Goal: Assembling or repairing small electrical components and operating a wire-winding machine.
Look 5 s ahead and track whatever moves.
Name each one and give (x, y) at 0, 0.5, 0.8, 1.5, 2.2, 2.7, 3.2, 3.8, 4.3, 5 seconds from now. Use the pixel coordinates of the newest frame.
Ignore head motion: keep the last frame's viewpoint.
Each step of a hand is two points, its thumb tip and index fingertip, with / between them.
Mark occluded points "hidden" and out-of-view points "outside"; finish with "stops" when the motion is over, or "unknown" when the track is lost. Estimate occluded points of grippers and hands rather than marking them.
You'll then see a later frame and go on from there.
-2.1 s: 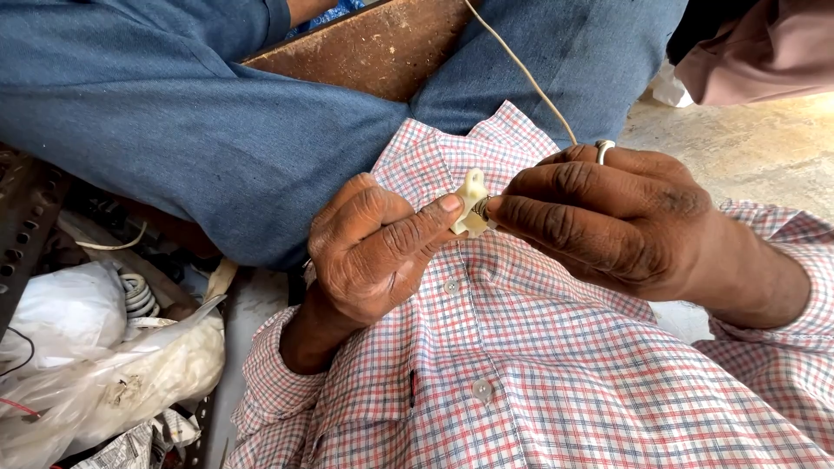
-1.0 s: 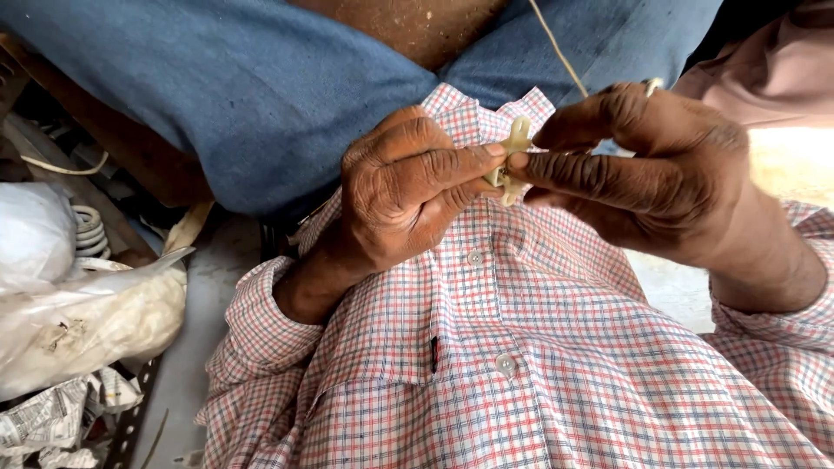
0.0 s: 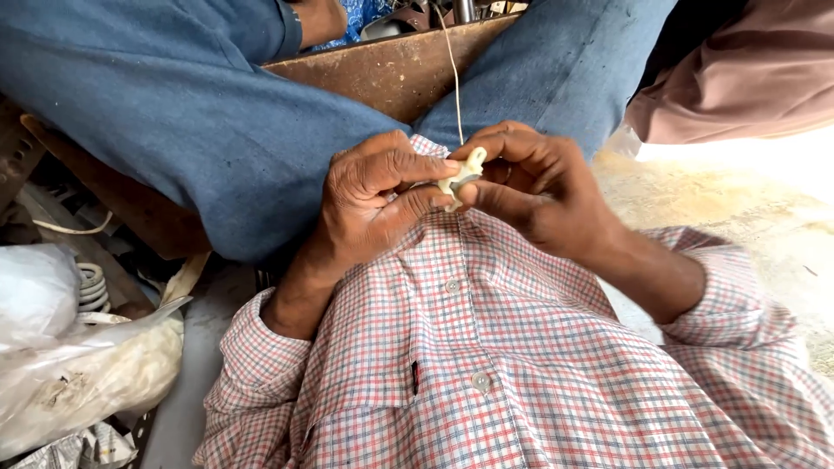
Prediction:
cream plastic pull-cord switch: (463, 176) (473, 102) (466, 96) (466, 97) hidden hidden hidden (464, 71) (465, 150) (472, 144)
left hand: (451, 197)/(449, 165) (404, 106)/(417, 94) (416, 99)/(425, 100) (450, 100)/(452, 87) (468, 96)/(458, 87) (477, 88)/(447, 106) unknown
right hand: (470, 193)/(455, 169) (473, 103)/(469, 88) (463, 97)/(463, 87) (469, 97)/(462, 86) (497, 61)/(500, 72) unknown

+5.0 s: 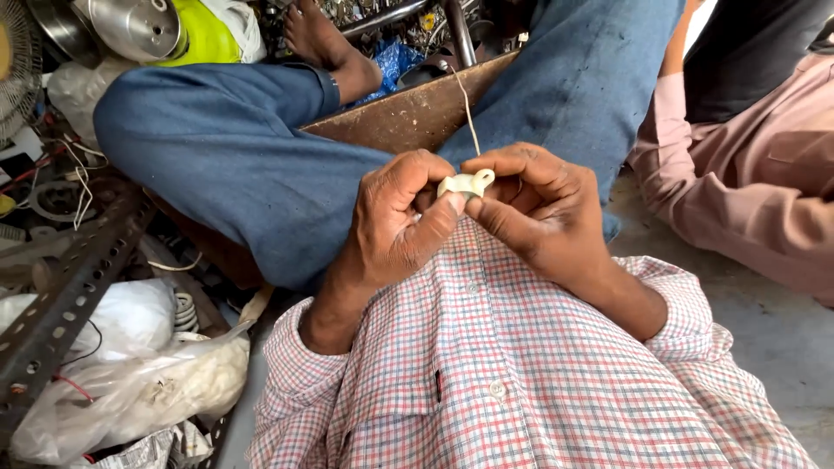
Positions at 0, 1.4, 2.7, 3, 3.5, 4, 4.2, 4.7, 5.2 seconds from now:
cream plastic pull-cord switch: (465, 185) (439, 189) (441, 184) (440, 184) (448, 191) (445, 189) (444, 183) stops
left hand: (458, 197)/(450, 187) (448, 198)/(438, 184) (443, 189)/(440, 179) (439, 185)/(442, 173) (437, 183)/(444, 182) (432, 178)/(446, 181) (432, 175)/(445, 179) (435, 181)/(441, 177) (440, 185)/(440, 178)
right hand: (472, 207)/(469, 171) (478, 193)/(493, 177) (486, 193)/(496, 176) (473, 226)/(487, 205) (481, 200)/(494, 182) (472, 205)/(489, 190) (466, 208)/(483, 194) (469, 210)/(481, 196) (475, 203)/(486, 188)

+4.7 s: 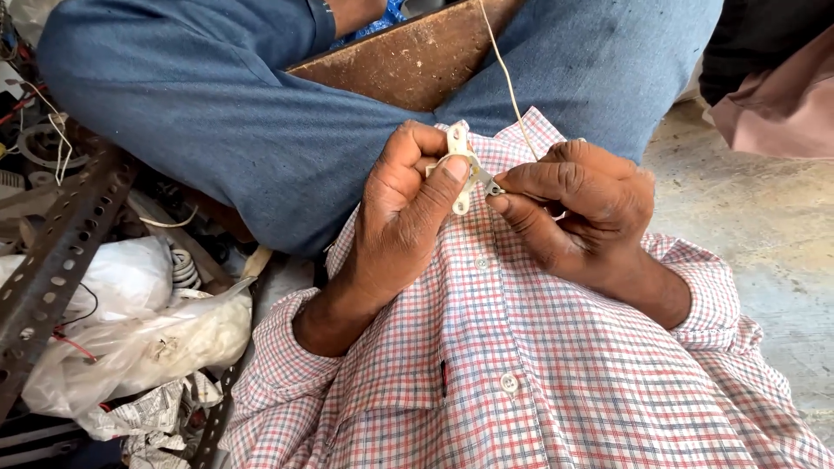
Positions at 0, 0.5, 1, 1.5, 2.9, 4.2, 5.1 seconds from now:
cream plastic pull-cord switch: (459, 167) (459, 165) (460, 172) (459, 170) (472, 179) (726, 208) (518, 147)
left hand: (455, 165)/(461, 158) (462, 170)/(461, 160) (456, 170)/(462, 163) (455, 170)/(460, 162) (473, 193)/(461, 167) (390, 133)/(398, 111) (421, 140)/(435, 123)
right hand: (493, 197)/(509, 183) (500, 188)/(514, 173) (502, 185)/(517, 168) (500, 196)/(514, 181) (494, 224)/(489, 139) (762, 158)/(733, 174) (529, 147)/(506, 120)

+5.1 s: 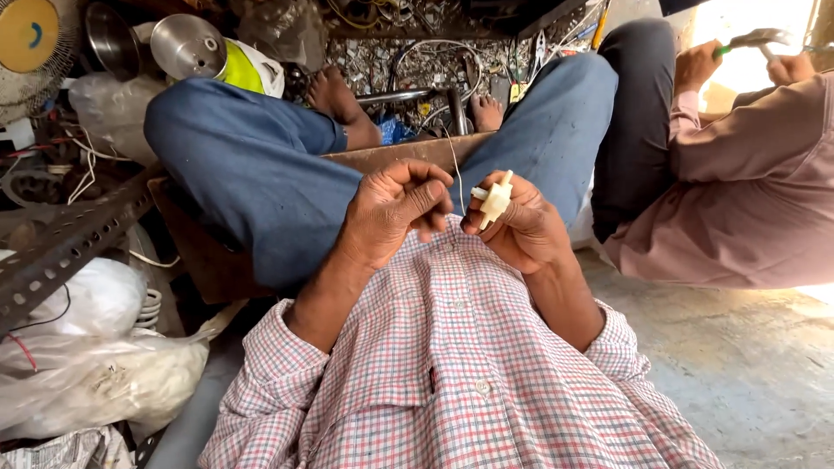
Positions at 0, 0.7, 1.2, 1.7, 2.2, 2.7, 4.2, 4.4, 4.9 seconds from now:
cream plastic pull-cord switch: (495, 201) outside outside outside outside outside outside outside outside
left hand: (435, 184)/(444, 178) outside outside unknown
right hand: (503, 200)/(489, 183) (697, 1)/outside outside outside outside outside outside unknown

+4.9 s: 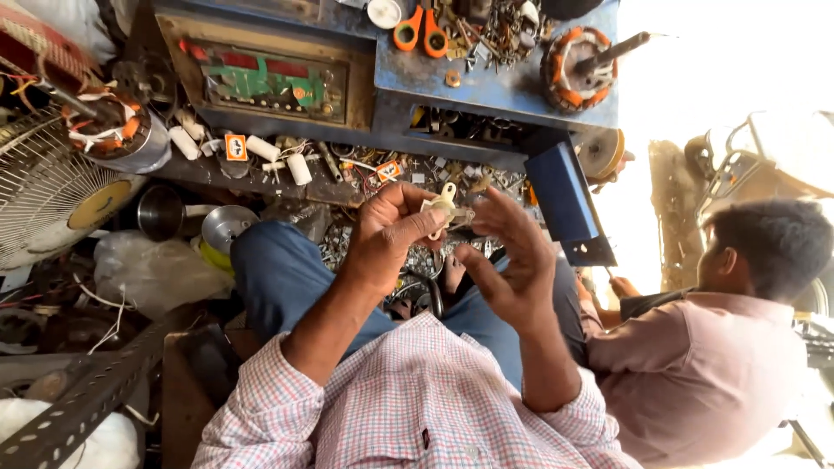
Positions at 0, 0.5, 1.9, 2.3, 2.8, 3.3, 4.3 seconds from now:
cream plastic pull-cord switch: (442, 208) (466, 198) (468, 271) (476, 265) (467, 261) (505, 270) (519, 299)
round white plastic knob: (384, 12) (384, 12) (384, 12) (384, 12) (411, 48) (435, 80) (521, 259)
left hand: (438, 210)/(436, 200) (459, 197)/(459, 190) (402, 238)/(396, 214) (385, 198)/(382, 170) (346, 32)/outside (403, 75)/(411, 62) (482, 274)/(490, 254)
right hand: (451, 252)/(486, 191) (457, 264)/(492, 198) (476, 278)/(474, 262) (484, 273)/(481, 257) (477, 268)/(472, 248) (510, 273)/(503, 253) (529, 298)/(519, 280)

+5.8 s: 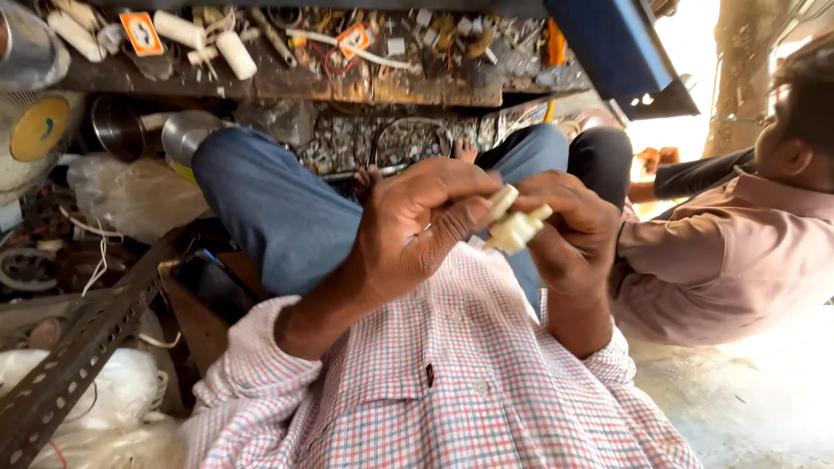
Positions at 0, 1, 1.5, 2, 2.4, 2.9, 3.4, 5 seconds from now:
cream plastic pull-cord switch: (517, 231) (478, 164) (465, 134) (483, 155) (504, 157) (520, 155) (502, 118) hidden
round white plastic knob: (500, 203) (465, 148) (457, 133) hidden hidden hidden hidden hidden
left hand: (486, 228)/(496, 202) (489, 190)/(472, 132) (468, 153)/(466, 123) (483, 176)/(474, 123) (486, 184)/(497, 147) (512, 181)/(501, 149) (508, 149)/(499, 101) (246, 123)/(236, 117)
right hand: (526, 228)/(517, 212) (491, 178)/(491, 151) (485, 151)/(489, 110) (490, 174)/(499, 121) (511, 170)/(511, 120) (536, 171)/(544, 123) (532, 129)/(524, 86) unknown

